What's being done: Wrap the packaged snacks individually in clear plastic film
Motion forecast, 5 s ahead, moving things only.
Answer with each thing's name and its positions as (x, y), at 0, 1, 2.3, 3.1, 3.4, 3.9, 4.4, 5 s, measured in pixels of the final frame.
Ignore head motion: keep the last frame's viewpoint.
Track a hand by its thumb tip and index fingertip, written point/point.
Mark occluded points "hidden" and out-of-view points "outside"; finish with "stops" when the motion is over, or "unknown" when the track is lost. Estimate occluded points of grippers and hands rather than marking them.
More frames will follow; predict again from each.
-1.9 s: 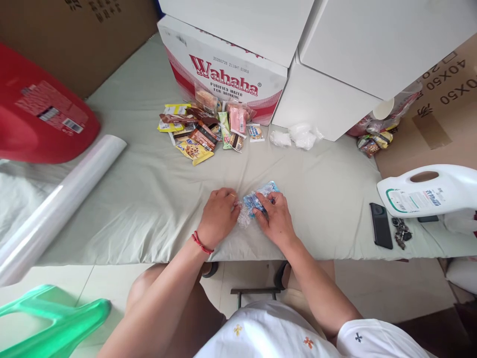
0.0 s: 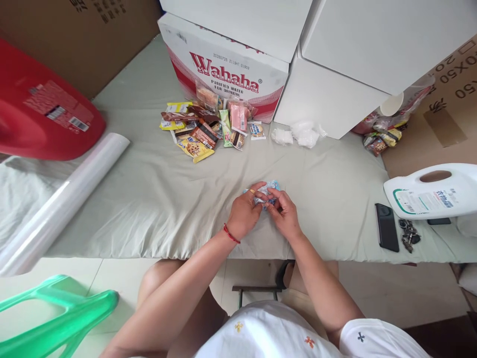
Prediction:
blue snack packet in clear film: (266, 195) (270, 192) (275, 195) (418, 92) hidden hidden hidden hidden
clear plastic film sheet: (304, 129) (304, 129) (304, 129) (304, 129) (304, 129) (304, 129) (312, 116) (271, 175)
folded piece of clear film: hidden hidden hidden hidden hidden hidden (315, 118) (281, 173)
left hand: (261, 205)/(266, 185) (269, 198)/(266, 185) (278, 196)/(272, 191) (272, 196)/(270, 196) (261, 193)/(266, 193) (253, 195)/(259, 194) (258, 192)/(262, 191) (271, 182)/(261, 187)
right hand: (268, 202)/(265, 191) (271, 207)/(264, 189) (282, 199)/(285, 208) (382, 153)/(381, 159) (329, 206)/(324, 208) (320, 146)/(317, 147) (314, 123)/(314, 126) (287, 178)/(290, 178)

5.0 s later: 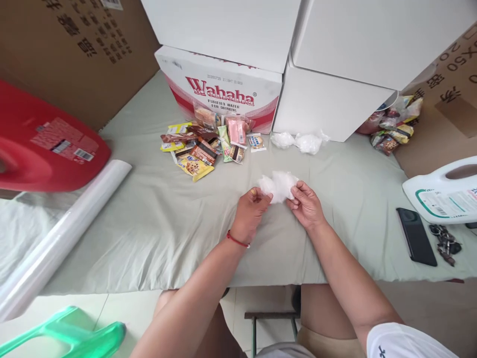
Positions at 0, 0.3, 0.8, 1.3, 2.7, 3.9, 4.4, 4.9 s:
clear plastic film sheet: (274, 187) (273, 182) (277, 192) (280, 189) (281, 204) (285, 201) (281, 192) (280, 194)
folded piece of clear film: (285, 184) (324, 162) (297, 131) (300, 127) stops
left hand: (275, 194)/(265, 200) (272, 190)/(259, 195) (272, 191)/(264, 195) (281, 200)/(274, 197) (274, 200)/(270, 201) (286, 194)/(281, 204) (263, 183)/(254, 188) (274, 188)/(267, 195)
right hand: (292, 189)/(296, 188) (334, 169)/(336, 172) (302, 132)/(303, 132) (285, 196)/(282, 200) (295, 189)/(285, 188) (291, 196)/(289, 199) (306, 186)/(303, 190) (287, 203)/(289, 190)

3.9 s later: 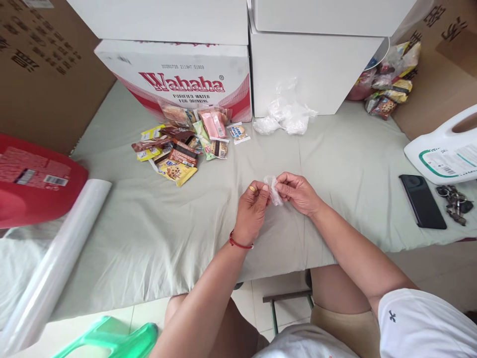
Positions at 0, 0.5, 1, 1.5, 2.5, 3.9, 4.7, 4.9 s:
clear plastic film sheet: (274, 191) (268, 182) (266, 185) (256, 176) (265, 206) (272, 207) (264, 195) (266, 199)
left hand: (271, 185)/(269, 196) (243, 178)/(237, 184) (255, 180)/(252, 189) (237, 173)/(230, 182) (249, 184)/(242, 205) (267, 199)/(272, 199) (233, 177)/(237, 178) (235, 175)/(237, 178)
right hand: (277, 185)/(278, 188) (293, 171)/(292, 175) (274, 193)/(275, 179) (273, 193)/(269, 204) (295, 192)/(286, 198) (269, 186)/(273, 196) (304, 189)/(308, 196) (307, 194)/(309, 201)

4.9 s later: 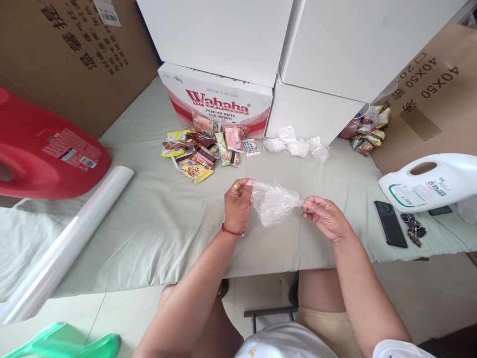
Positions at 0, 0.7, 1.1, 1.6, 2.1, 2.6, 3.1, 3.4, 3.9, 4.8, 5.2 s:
clear plastic film sheet: (274, 203) (270, 198) (269, 202) (271, 192) (288, 199) (283, 199) (282, 199) (280, 212) (285, 212) (289, 208) (288, 199)
left hand: (253, 181)/(252, 183) (253, 180)/(251, 180) (257, 184)/(259, 184) (247, 174)/(245, 177) (253, 180)/(248, 182) (259, 183)/(256, 185) (273, 203)/(275, 206) (256, 206)/(249, 210) (257, 200)/(244, 204) (269, 181)/(257, 190) (268, 168)/(249, 156)
right hand: (307, 202)/(307, 209) (305, 193)/(303, 197) (281, 192)/(275, 193) (308, 200)/(304, 202) (345, 205)/(345, 204) (278, 212)/(280, 207) (281, 207)/(281, 211) (304, 216)/(304, 219) (309, 190)/(314, 196) (311, 176)/(313, 181) (316, 175)/(314, 178)

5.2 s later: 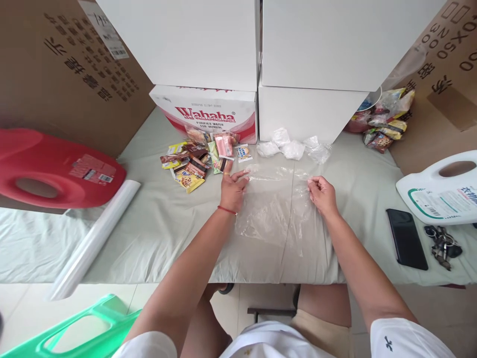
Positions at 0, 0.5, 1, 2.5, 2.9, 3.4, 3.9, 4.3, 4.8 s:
clear plastic film sheet: (276, 207) (269, 202) (278, 214) (261, 212) (263, 219) (252, 210) (257, 208) (238, 208) (233, 217)
left hand: (252, 177)/(236, 164) (238, 180)/(239, 178) (261, 224)/(262, 207) (261, 226)/(261, 209) (261, 226)/(261, 209) (260, 225)/(256, 206) (260, 225)/(253, 206) (236, 207)/(235, 200) (247, 200)/(241, 187)
right hand: (308, 181)/(308, 183) (297, 167)/(299, 166) (311, 193)/(312, 189) (238, 170)/(243, 169) (243, 180)/(247, 180) (233, 162)/(237, 166) (251, 170)/(249, 163) (258, 215)/(253, 196) (286, 222)/(284, 202)

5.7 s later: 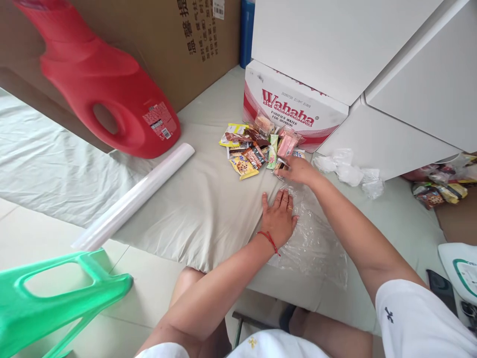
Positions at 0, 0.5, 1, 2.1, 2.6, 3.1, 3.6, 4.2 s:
small brown-striped snack packet: (281, 167) (307, 165) (297, 155) (307, 222) (307, 222) (307, 222) (307, 222) hidden
small white and blue snack packet: (299, 154) (299, 154) (295, 158) (303, 226) (303, 226) (303, 226) (303, 226) hidden
small brown-striped snack packet: hidden hidden hidden hidden (266, 147) (301, 164) (317, 222) (313, 220)
left hand: (297, 214)/(293, 197) (297, 215)/(292, 197) (297, 215)/(293, 198) (290, 210)/(291, 196) (286, 210)/(291, 197) (289, 210)/(291, 197) (287, 206)/(285, 194) (285, 205)/(289, 202)
right hand: (277, 171)/(281, 162) (304, 159)/(308, 158) (292, 160)/(302, 155) (291, 186)/(284, 175) (258, 142)/(270, 137) (302, 161)/(306, 160) (324, 224)/(329, 225) (333, 231)/(332, 229)

